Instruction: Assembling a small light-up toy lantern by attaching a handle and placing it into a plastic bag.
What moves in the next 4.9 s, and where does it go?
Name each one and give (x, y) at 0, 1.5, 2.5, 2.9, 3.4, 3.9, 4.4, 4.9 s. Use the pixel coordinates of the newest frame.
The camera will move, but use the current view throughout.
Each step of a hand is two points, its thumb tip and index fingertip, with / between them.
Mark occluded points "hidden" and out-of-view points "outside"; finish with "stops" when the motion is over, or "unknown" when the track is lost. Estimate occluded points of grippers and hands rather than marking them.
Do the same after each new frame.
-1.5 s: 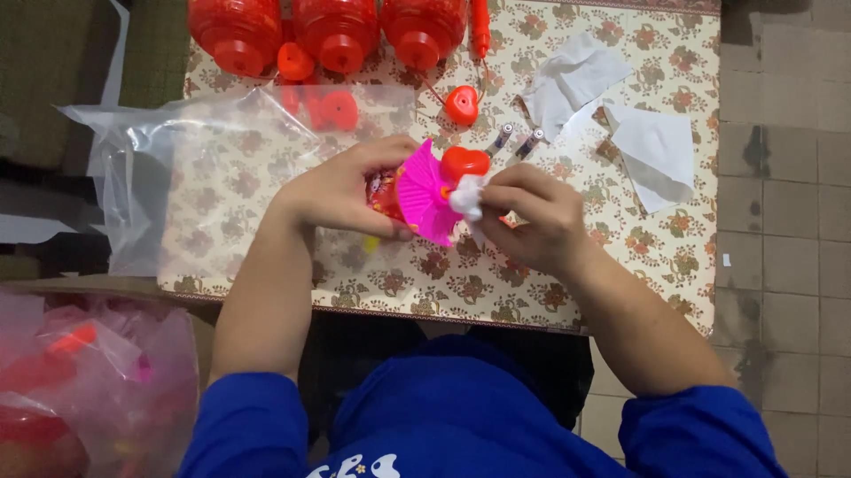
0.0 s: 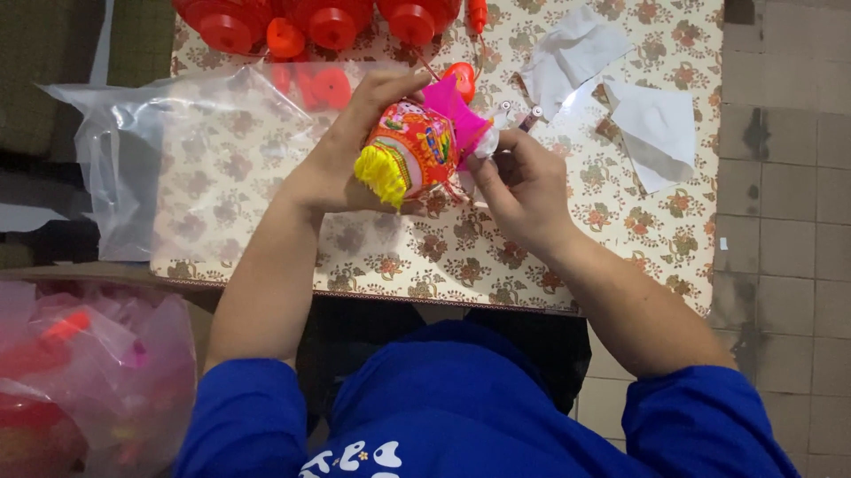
red toy lantern with pink roof and yellow fringe: (419, 143) (443, 138) (458, 154) (447, 156) (449, 153) (432, 163) (426, 145) (434, 146)
crumpled white tissue: (484, 143) (491, 156) (514, 143) (502, 145) (502, 135) (466, 165) (454, 162) (448, 172)
left hand: (426, 204)/(423, 83) (462, 157)/(454, 117) (436, 196)/(440, 87) (434, 199)/(423, 74) (422, 193)/(424, 79) (423, 205)/(438, 100) (425, 188)/(433, 90) (429, 192)/(437, 93)
right hand: (470, 161)/(472, 145) (439, 223)/(488, 108) (463, 204)/(482, 113) (464, 204)/(475, 114) (467, 202)/(471, 105) (450, 207)/(459, 121) (471, 188)/(453, 147) (455, 195)/(445, 182)

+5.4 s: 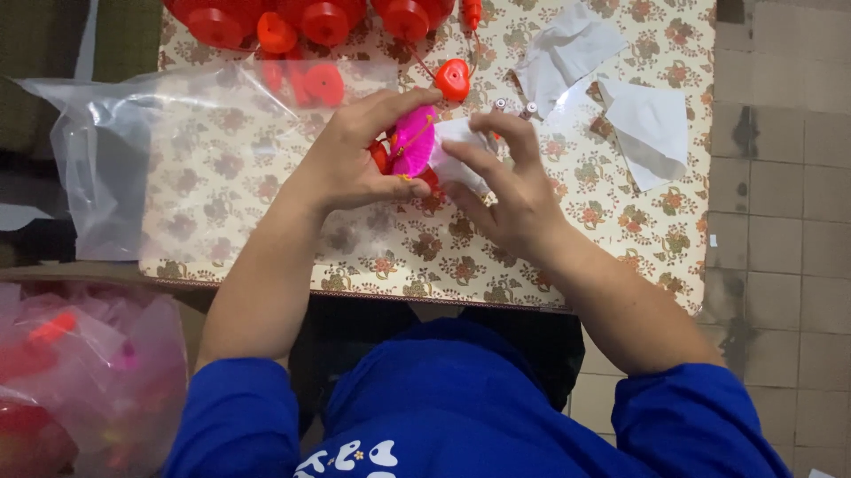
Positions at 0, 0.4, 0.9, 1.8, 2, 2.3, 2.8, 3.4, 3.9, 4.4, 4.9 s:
red toy lantern with pink roof and yellow fringe: (425, 149) (421, 148) (434, 166) (463, 179) (462, 182) (456, 166) (438, 113) (435, 109) (459, 122) (453, 94) (458, 92)
crumpled white tissue: (459, 151) (445, 164) (456, 159) (458, 124) (461, 121) (458, 116) (452, 169) (483, 147) (496, 139) (509, 131) (449, 150)
left hand: (430, 198)/(438, 96) (425, 198)/(432, 96) (436, 222)/(451, 115) (418, 227)/(438, 120) (417, 215)/(442, 119) (411, 211)/(425, 113) (417, 176)/(401, 77) (419, 174)/(389, 69) (431, 193)/(412, 92) (445, 155)/(413, 77) (449, 155)/(416, 69)
right hand: (445, 180)/(449, 145) (452, 199)/(431, 181) (456, 179)/(447, 142) (508, 122)/(445, 153) (492, 133)/(453, 160) (508, 119)/(442, 139) (499, 141)/(426, 149) (477, 153)/(479, 141) (475, 150)/(467, 140) (483, 140)/(495, 117) (468, 154)/(462, 148)

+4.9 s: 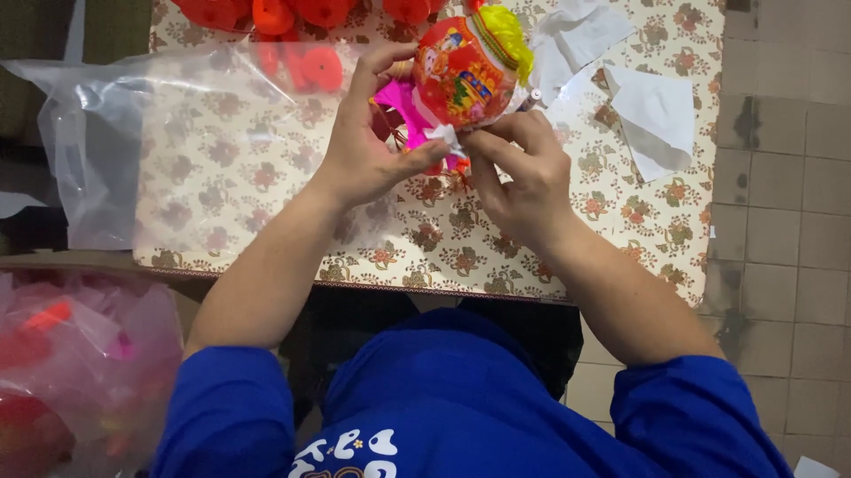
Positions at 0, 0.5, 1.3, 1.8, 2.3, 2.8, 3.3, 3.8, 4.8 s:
red toy lantern with pink roof and yellow fringe: (460, 76) (460, 79) (452, 82) (459, 99) (460, 113) (443, 96) (458, 134) (451, 129) (461, 148)
crumpled white tissue: (449, 137) (448, 148) (452, 154) (478, 159) (479, 148) (480, 136) (497, 98) (471, 140) (498, 101)
orange-red lantern handle stick: hidden hidden hidden hidden hidden hidden (479, 73) (474, 77) (466, 88)
left hand: (450, 142)/(416, 51) (437, 148)/(415, 50) (416, 150)/(401, 51) (425, 165)/(423, 59) (424, 173)/(428, 51) (436, 158)/(384, 23) (440, 183)/(438, 79) (437, 177)/(452, 87) (434, 187)/(441, 101)
right hand: (469, 142)/(463, 136) (467, 153)/(458, 146) (464, 156)/(459, 138) (482, 137)/(471, 132) (491, 141)/(478, 128) (496, 150)/(498, 142) (511, 111)/(517, 103) (456, 151)/(469, 145) (508, 113)/(496, 109)

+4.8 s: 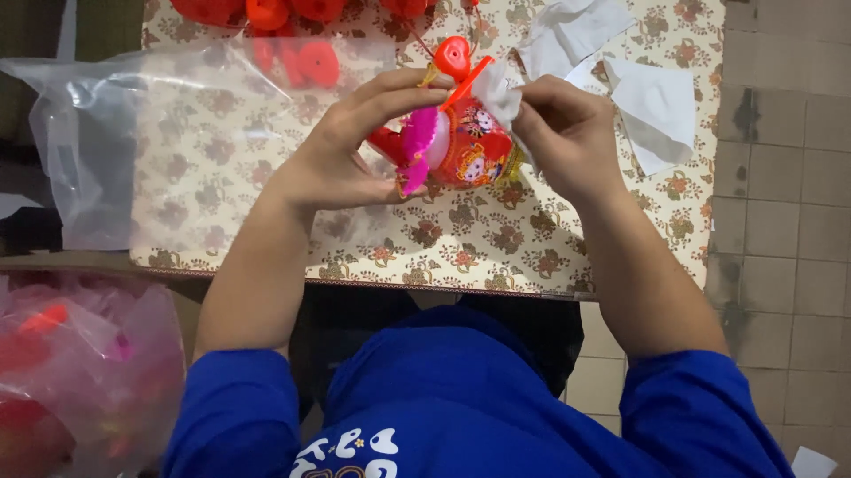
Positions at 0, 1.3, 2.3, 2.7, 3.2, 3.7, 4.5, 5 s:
red toy lantern with pink roof and yellow fringe: (461, 145) (457, 92) (450, 92) (448, 121) (438, 122) (448, 138) (448, 133) (449, 126)
crumpled white tissue: (499, 97) (502, 151) (497, 112) (492, 112) (468, 122) (466, 117) (470, 123) (467, 130)
orange-red lantern handle stick: (467, 84) hidden hidden (479, 72) stops
left hand: (435, 185)/(442, 97) (427, 160)/(401, 37) (427, 141)/(406, 54) (435, 175)/(423, 73) (448, 169)/(432, 77) (445, 170)/(451, 86) (448, 168)/(446, 69) (447, 171)/(441, 58)
right hand: (508, 108)/(496, 105) (514, 117)/(507, 86) (497, 125)/(503, 120) (510, 120)/(506, 102) (468, 136)/(463, 129) (467, 159)/(453, 127) (458, 151)/(478, 89) (450, 151)/(456, 115)

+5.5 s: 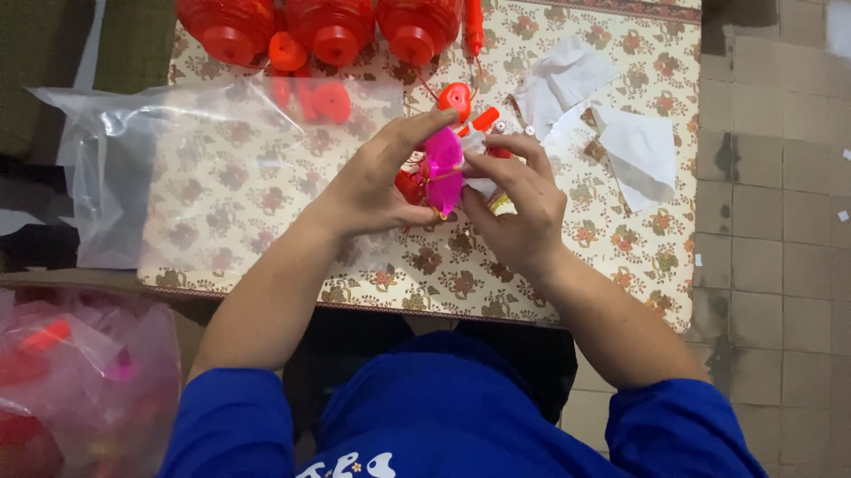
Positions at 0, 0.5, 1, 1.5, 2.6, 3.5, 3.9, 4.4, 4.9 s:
red toy lantern with pink roof and yellow fringe: (453, 169) (452, 163) (452, 159) (466, 144) (464, 141) (427, 93) (457, 110) (444, 99) (467, 107)
crumpled white tissue: (476, 162) (478, 158) (471, 182) (469, 188) (474, 189) (483, 155) (473, 187) (490, 168) (493, 188)
left hand: (449, 202)/(457, 106) (451, 202)/(449, 102) (448, 195)/(449, 113) (459, 186)/(449, 117) (470, 194)/(438, 101) (370, 102)/(389, 93) (408, 133)/(414, 118) (377, 112)/(400, 108) (406, 124)/(437, 116)
right hand: (465, 177)/(466, 151) (469, 178)/(472, 156) (463, 197)/(462, 183) (455, 203)/(459, 163) (456, 197)/(468, 165) (482, 170)/(493, 153) (442, 197)/(460, 168) (475, 173)/(488, 155) (468, 182)/(476, 167)

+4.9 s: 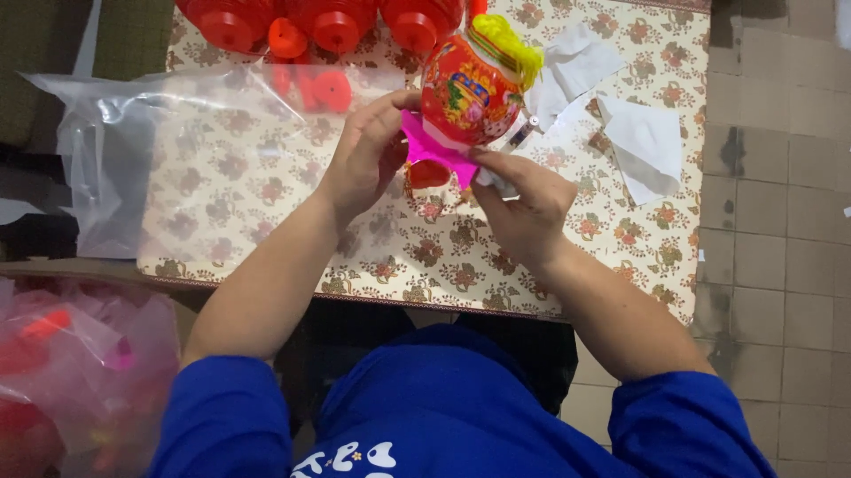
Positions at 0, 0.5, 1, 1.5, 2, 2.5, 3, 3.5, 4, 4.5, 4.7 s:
red toy lantern with pink roof and yellow fringe: (469, 96) (409, 130) (413, 165) (399, 152) (412, 161) (416, 148) (416, 160) (406, 150) (401, 152) (413, 172) (424, 177)
crumpled white tissue: (495, 179) (458, 188) (460, 190) (461, 191) (477, 204) (459, 180) (467, 186) (474, 191) (469, 194) (490, 173) (480, 192)
left hand: (407, 112)/(439, 104) (431, 173)/(408, 64) (411, 212)/(429, 111) (393, 183)/(415, 99) (401, 186)/(421, 83) (410, 199)/(424, 71) (419, 192)/(426, 77) (408, 183)/(407, 62) (399, 180)/(400, 62) (407, 200)/(427, 83) (408, 216)/(437, 78)
right hand: (470, 173)/(478, 157) (451, 185)/(445, 177) (462, 191)/(454, 191) (445, 196)/(441, 181) (451, 204)/(443, 188) (452, 198)/(447, 181) (455, 211)/(430, 181) (454, 201)/(459, 161) (445, 200)/(452, 178) (461, 171)/(464, 151) (442, 193)/(434, 175)

